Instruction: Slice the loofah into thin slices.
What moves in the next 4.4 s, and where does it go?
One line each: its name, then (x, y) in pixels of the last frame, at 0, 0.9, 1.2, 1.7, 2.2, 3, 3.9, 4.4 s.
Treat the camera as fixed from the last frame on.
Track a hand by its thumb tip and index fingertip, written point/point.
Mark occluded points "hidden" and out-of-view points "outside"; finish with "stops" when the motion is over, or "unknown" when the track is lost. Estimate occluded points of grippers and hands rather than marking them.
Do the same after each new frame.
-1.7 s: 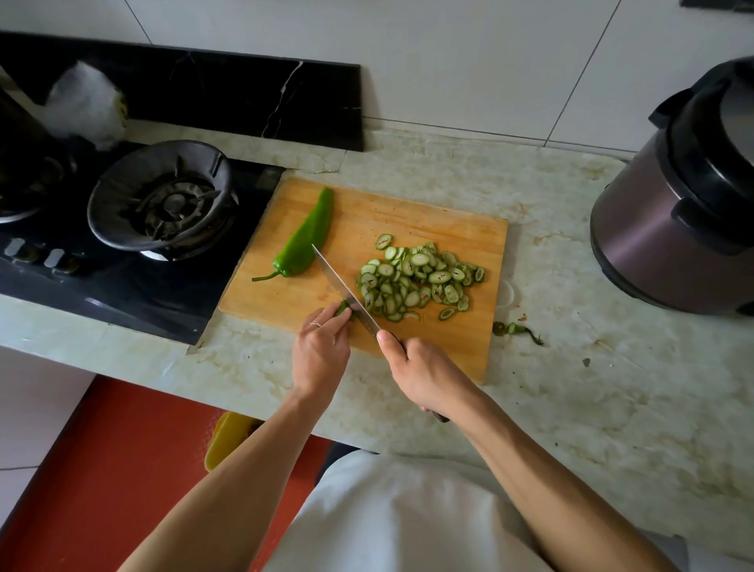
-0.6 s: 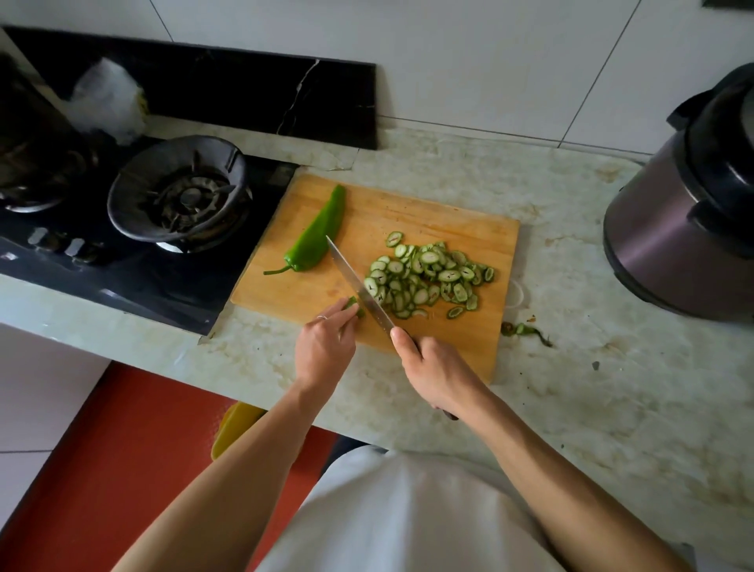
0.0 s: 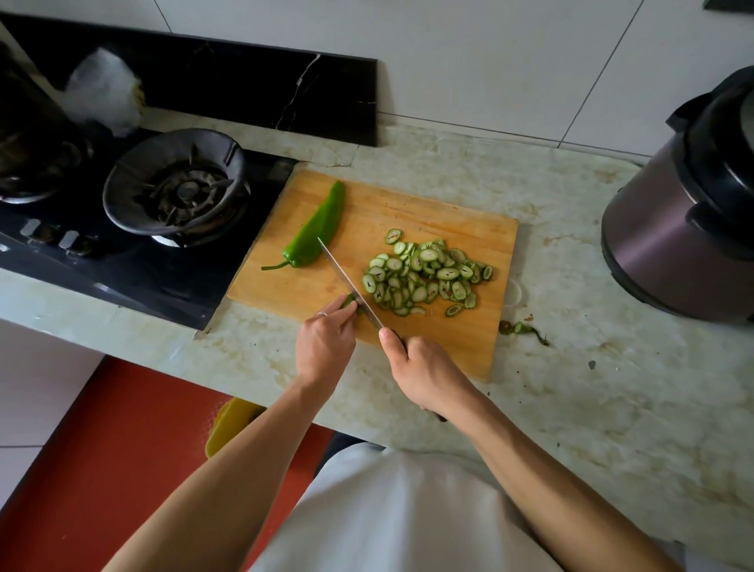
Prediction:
right hand: (382, 325)/(401, 375) (380, 330)/(399, 372) (374, 322)/(387, 361) (389, 319)/(405, 366) (383, 325)/(403, 367) (371, 319)/(386, 357) (389, 316)/(401, 362) (383, 327)/(405, 370)

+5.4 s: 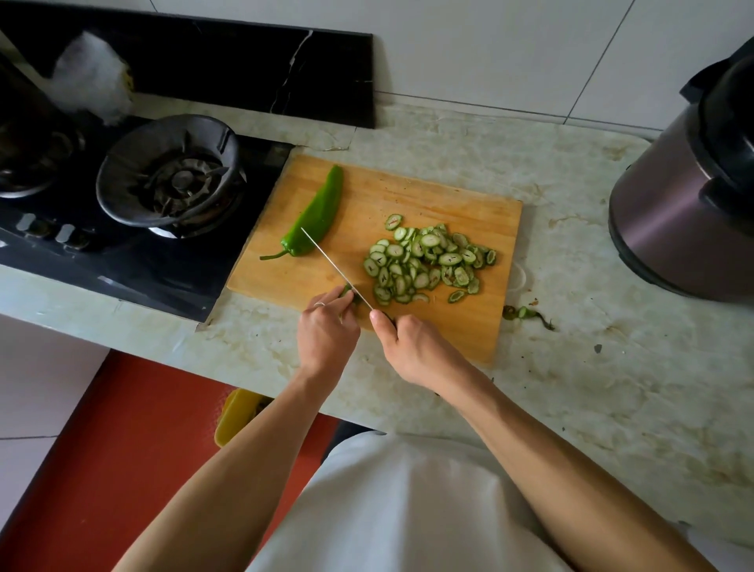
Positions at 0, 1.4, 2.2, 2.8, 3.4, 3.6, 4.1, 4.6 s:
kitchen knife with black handle: (352, 285) (355, 289) (351, 284) (344, 280) (351, 289) (354, 293) (379, 290) (358, 296)
right hand: (374, 309)/(392, 345) (380, 313)/(398, 355) (374, 308)/(393, 352) (365, 303)/(380, 341) (373, 316)/(394, 354) (378, 323)/(397, 356) (396, 311)/(414, 355) (386, 323)/(409, 364)

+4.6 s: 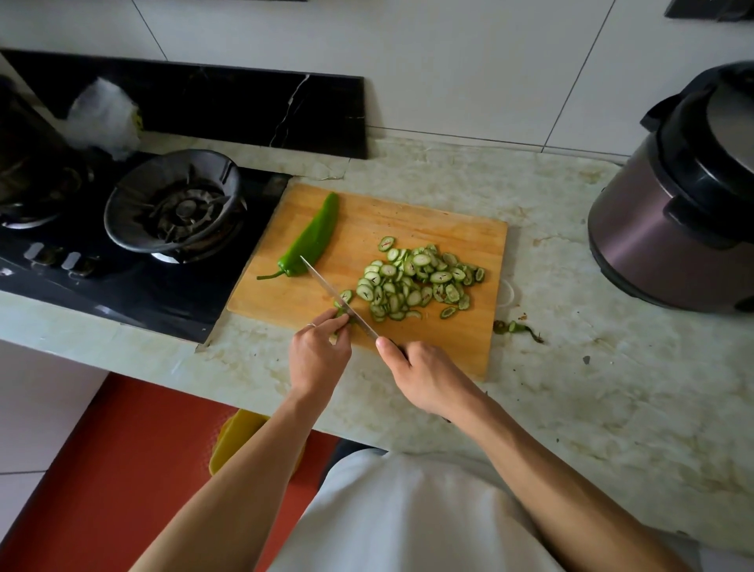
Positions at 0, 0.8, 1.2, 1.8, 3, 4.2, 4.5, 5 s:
kitchen knife with black handle: (352, 311) (345, 306) (343, 300) (338, 301) (359, 307) (406, 301) (436, 279) (450, 296)
green loofah piece: (341, 311) (342, 305) (343, 301) (340, 305) (339, 312) (382, 324) stops
left hand: (343, 330)/(346, 316) (342, 332)/(347, 317) (343, 331)/(344, 315) (344, 330)/(343, 317) (344, 332)/(343, 319) (394, 259)/(410, 252) (390, 267)/(396, 260) (431, 375)/(442, 360)
right hand: (380, 337)/(403, 377) (371, 331)/(395, 370) (368, 319)/(389, 358) (364, 313)/(394, 351) (379, 321)/(395, 362) (420, 333)/(451, 326) (447, 318)/(471, 326) (468, 345)/(489, 369)

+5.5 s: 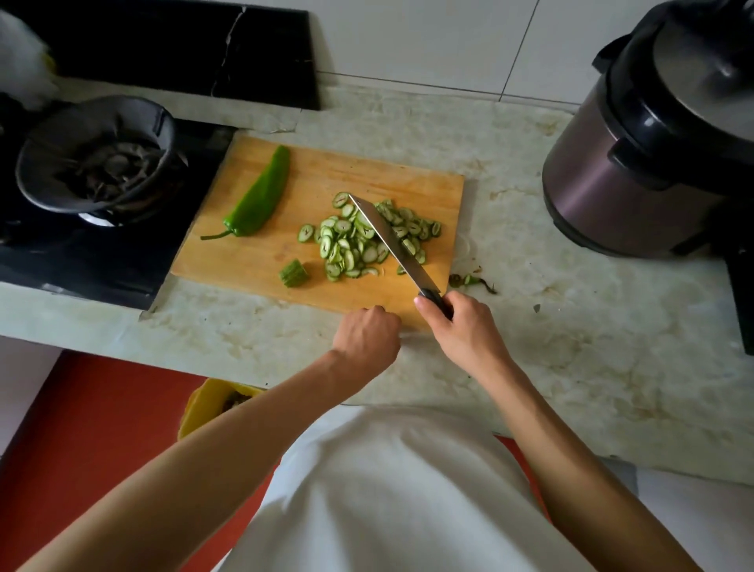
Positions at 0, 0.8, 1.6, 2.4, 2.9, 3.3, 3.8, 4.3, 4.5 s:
kitchen knife with black handle: (401, 254) (387, 234) (290, 257) (293, 252) (291, 251) (290, 242) (293, 251) (299, 252) (308, 245)
green loofah piece: (293, 274) hidden (281, 240) (280, 238) (282, 230) (289, 228) (281, 228) (279, 231) (279, 237)
round loofah slice: (379, 309) (372, 274) stops
left hand: (392, 325)/(387, 325) (315, 263)/(321, 257) (301, 275)/(300, 271) stops
right hand: (418, 296)/(439, 322) (407, 281)/(428, 312) (318, 283)/(345, 314) (321, 277)/(346, 308) (319, 275)/(347, 304) (314, 263)/(338, 301) (314, 270)/(334, 304) (322, 278)/(340, 315) (332, 274)/(351, 313)

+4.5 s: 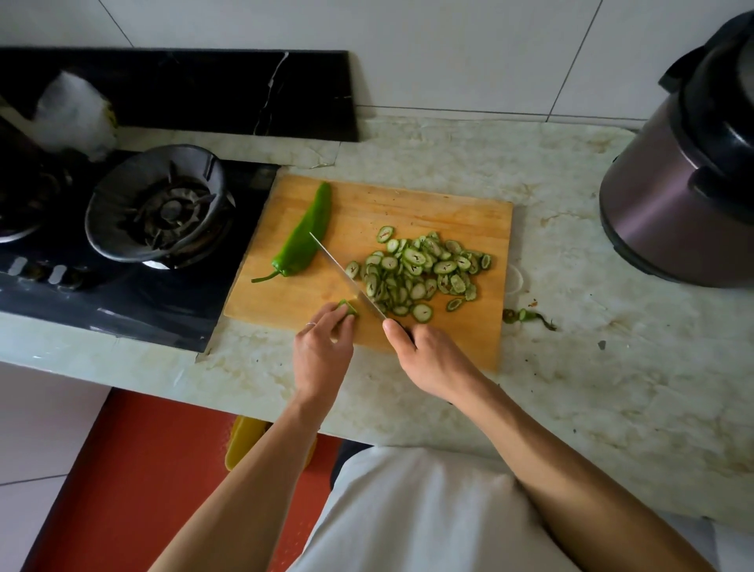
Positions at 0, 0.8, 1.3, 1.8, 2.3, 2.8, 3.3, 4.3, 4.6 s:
kitchen knife with black handle: (360, 291) (344, 297) (348, 297) (344, 298) (341, 299) (345, 307) (355, 309) (351, 307) (344, 299)
right hand: (386, 321)/(406, 361) (370, 320)/(393, 361) (371, 321)/(398, 364) (365, 320)/(386, 362) (364, 322)/(381, 356) (370, 329)/(388, 357) (382, 330)/(405, 373) (371, 329)/(395, 377) (364, 319)/(387, 365)

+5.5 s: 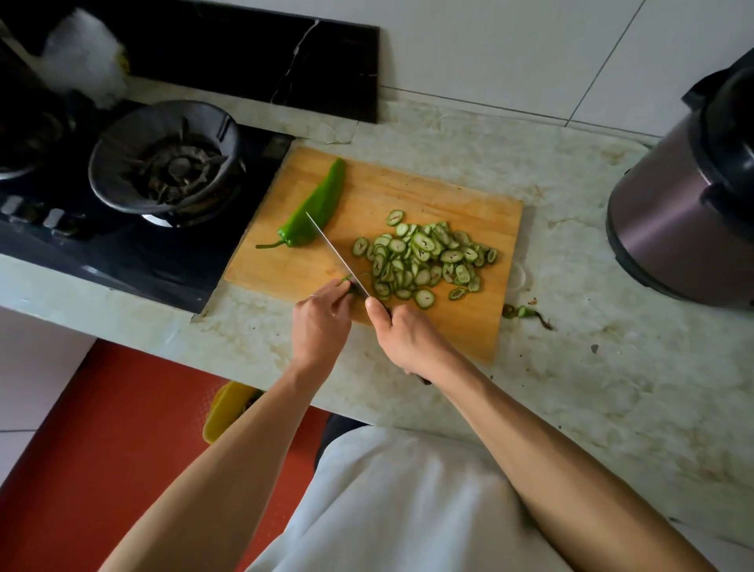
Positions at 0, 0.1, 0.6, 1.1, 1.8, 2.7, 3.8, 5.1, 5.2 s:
kitchen knife with black handle: (352, 275) (351, 274) (356, 286) (371, 282) (354, 279) (360, 285) (354, 284) (372, 283) (370, 279)
right hand: (369, 296)/(387, 343) (369, 295)/(387, 342) (377, 313)/(397, 356) (392, 303)/(406, 349) (375, 301)/(394, 349) (377, 303)/(396, 354) (374, 306)/(393, 357) (391, 304)/(407, 352) (389, 302)/(405, 350)

